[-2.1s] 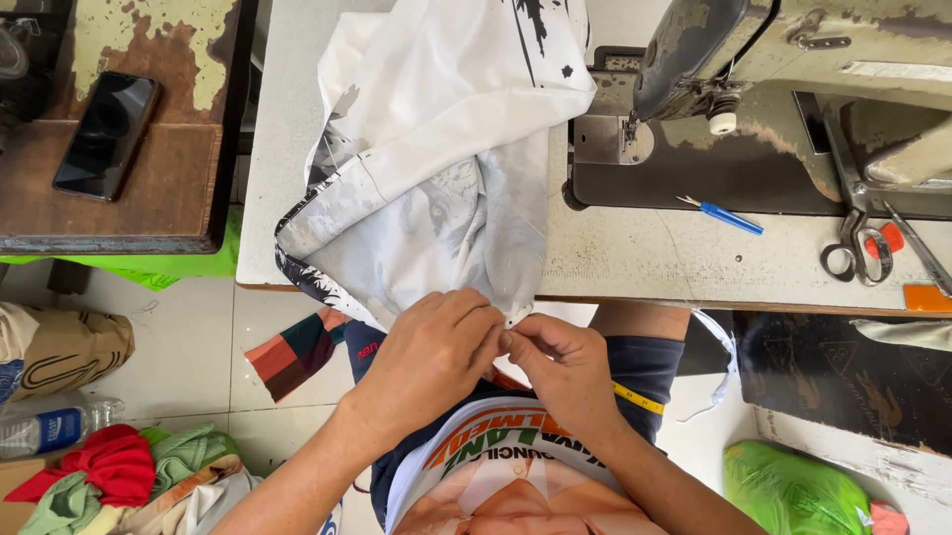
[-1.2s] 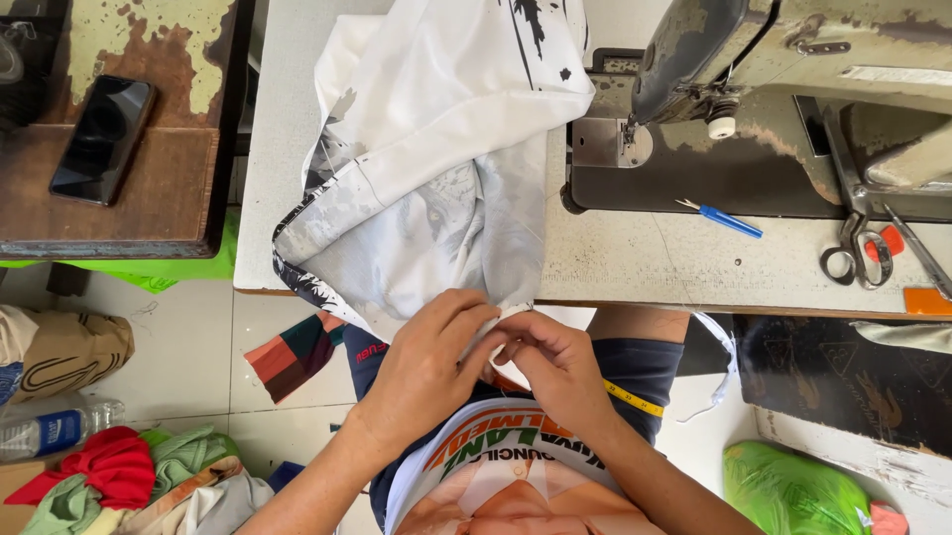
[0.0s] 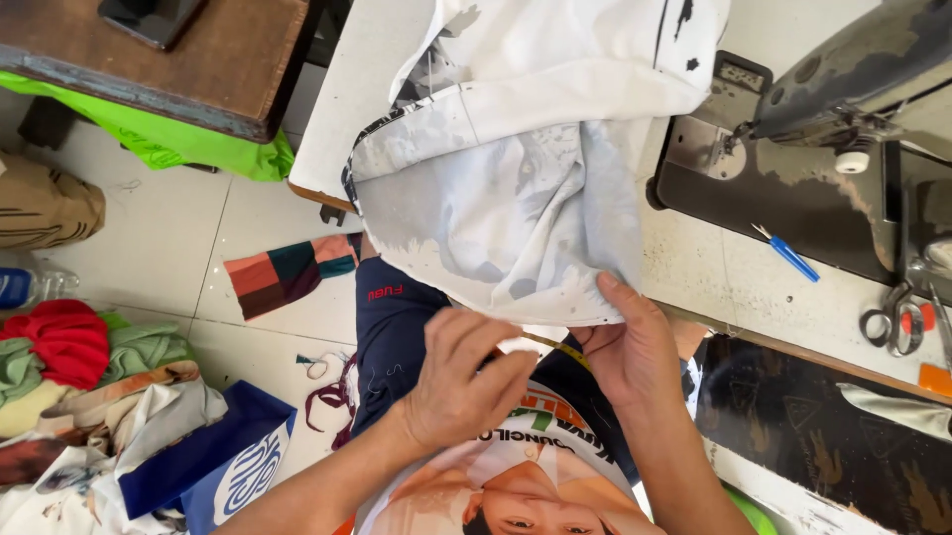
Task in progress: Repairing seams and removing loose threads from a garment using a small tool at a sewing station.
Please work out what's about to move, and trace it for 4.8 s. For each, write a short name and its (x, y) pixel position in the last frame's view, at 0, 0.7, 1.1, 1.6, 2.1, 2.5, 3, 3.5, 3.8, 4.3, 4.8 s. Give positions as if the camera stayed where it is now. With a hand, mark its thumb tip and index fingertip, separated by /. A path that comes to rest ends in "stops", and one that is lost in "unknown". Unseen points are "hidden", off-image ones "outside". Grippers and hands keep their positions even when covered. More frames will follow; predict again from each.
white garment with black splatter print: (524, 137) (570, 98) (566, 100) (583, 95) (578, 91) (584, 92) (592, 90) (592, 93) (581, 93) stops
left hand: (530, 357)/(523, 356) (464, 185)/(469, 193) (605, 210)/(613, 205) (596, 223)/(606, 219) (594, 239)/(609, 234) (587, 234)/(603, 229) (601, 249)/(614, 247) (607, 247)/(623, 249) (590, 248)/(604, 248) (595, 264)/(615, 260) (612, 287)/(614, 276)
right hand: (603, 275)/(593, 267) (642, 214)/(661, 178) (685, 197)/(673, 195) (643, 232)/(643, 220) (647, 218)/(633, 235) (671, 246)/(665, 244) (629, 257)/(624, 255) (632, 256)/(632, 252) (631, 252)/(631, 254) (604, 272)/(578, 291) (593, 278)/(590, 275)

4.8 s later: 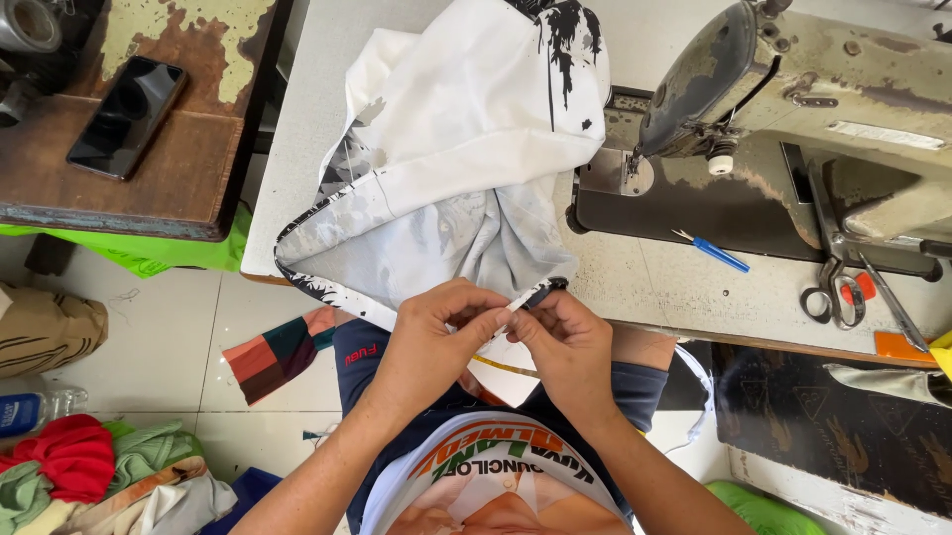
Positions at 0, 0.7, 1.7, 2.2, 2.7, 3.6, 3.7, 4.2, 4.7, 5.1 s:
white garment with black splatter print: (457, 162) (459, 163) (459, 161) (460, 164) (458, 161) (456, 186) stops
left hand: (515, 318)/(517, 308) (497, 313)/(499, 325) (497, 283)/(504, 288) (511, 293)/(522, 307) (508, 296)/(518, 312) (499, 367)/(512, 361) (495, 370)/(516, 365) (525, 369)/(523, 376) (506, 362)/(507, 364) (474, 295)/(485, 285)
right hand: (512, 311)/(512, 308) (516, 316)/(514, 323) (551, 301)/(541, 308) (535, 304)/(526, 304) (540, 325)/(533, 348) (530, 363)/(523, 378) (527, 367)/(516, 380) (527, 381)/(521, 389) (524, 378)/(521, 390) (516, 381)/(520, 396)

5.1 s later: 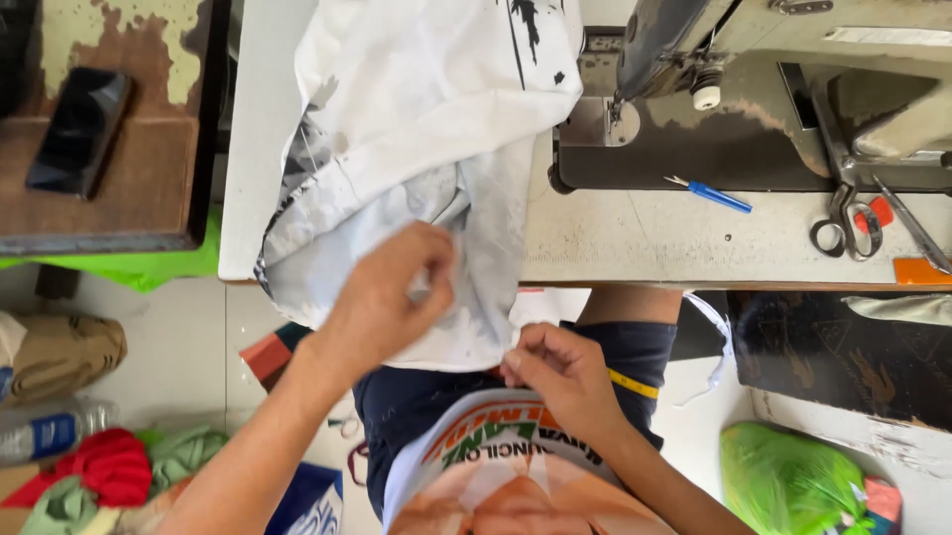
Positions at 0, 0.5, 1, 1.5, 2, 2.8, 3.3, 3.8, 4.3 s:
white garment with black splatter print: (424, 160) (415, 142) (406, 146) (393, 147) stops
left hand: (450, 273)/(459, 261) (454, 294)/(472, 276) (430, 264)/(449, 270) (441, 268)/(463, 280) (456, 272)/(476, 290) (433, 279)/(452, 294) (434, 275)/(459, 284) (443, 281)/(465, 292) (471, 323)/(489, 333)
right hand: (507, 355)/(513, 370) (491, 282)/(484, 271) (486, 247)/(476, 262) (461, 271)/(451, 275) (483, 316)/(468, 305) (479, 289)/(472, 297) (472, 285)/(461, 285) (469, 304)/(478, 315) (497, 289)/(490, 286)

